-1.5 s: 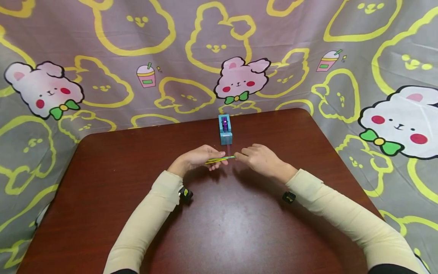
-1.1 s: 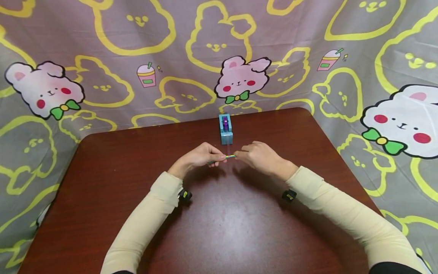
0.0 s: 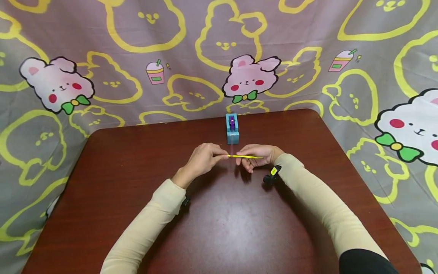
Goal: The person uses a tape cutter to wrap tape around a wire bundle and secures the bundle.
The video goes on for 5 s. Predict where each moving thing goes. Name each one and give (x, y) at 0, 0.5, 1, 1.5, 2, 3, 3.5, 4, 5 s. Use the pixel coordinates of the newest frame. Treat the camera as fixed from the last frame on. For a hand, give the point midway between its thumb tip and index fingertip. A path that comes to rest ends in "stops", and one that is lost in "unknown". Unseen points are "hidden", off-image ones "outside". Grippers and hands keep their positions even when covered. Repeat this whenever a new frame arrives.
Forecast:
yellow and green wire bundle: (233, 156) (236, 154) (235, 151) (234, 154) (235, 148) (234, 151) (233, 147) (234, 149) (233, 145)
left hand: (228, 158) (232, 156) (230, 151) (230, 156) (230, 151) (229, 152) (228, 146) stops
right hand: (238, 160) (243, 159) (245, 153) (244, 154) (241, 151) (240, 156) (242, 153) (242, 150) (241, 145)

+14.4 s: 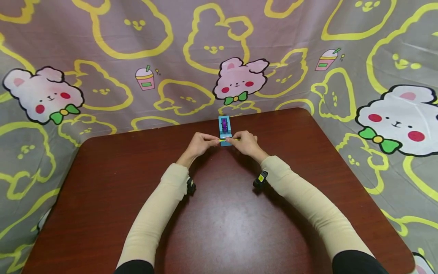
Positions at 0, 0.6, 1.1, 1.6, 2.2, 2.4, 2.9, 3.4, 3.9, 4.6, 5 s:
yellow and green wire bundle: (225, 140) (226, 140) (227, 141) (227, 141) (227, 142) (228, 141) (225, 150) (224, 149) (226, 141) stops
right hand: (228, 141) (228, 141) (228, 142) (228, 143) (230, 143) (230, 143) (227, 151) (226, 152) (232, 144) (232, 143) (227, 145)

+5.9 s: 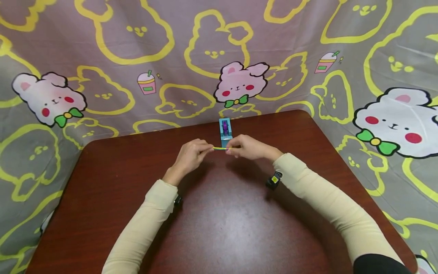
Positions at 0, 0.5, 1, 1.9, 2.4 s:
yellow and green wire bundle: (225, 148) (226, 152) (224, 149) (212, 145) (193, 145)
left hand: (213, 150) (212, 152) (209, 155) (192, 149) (173, 148)
right hand: (227, 154) (227, 157) (240, 150) (243, 142) (256, 145)

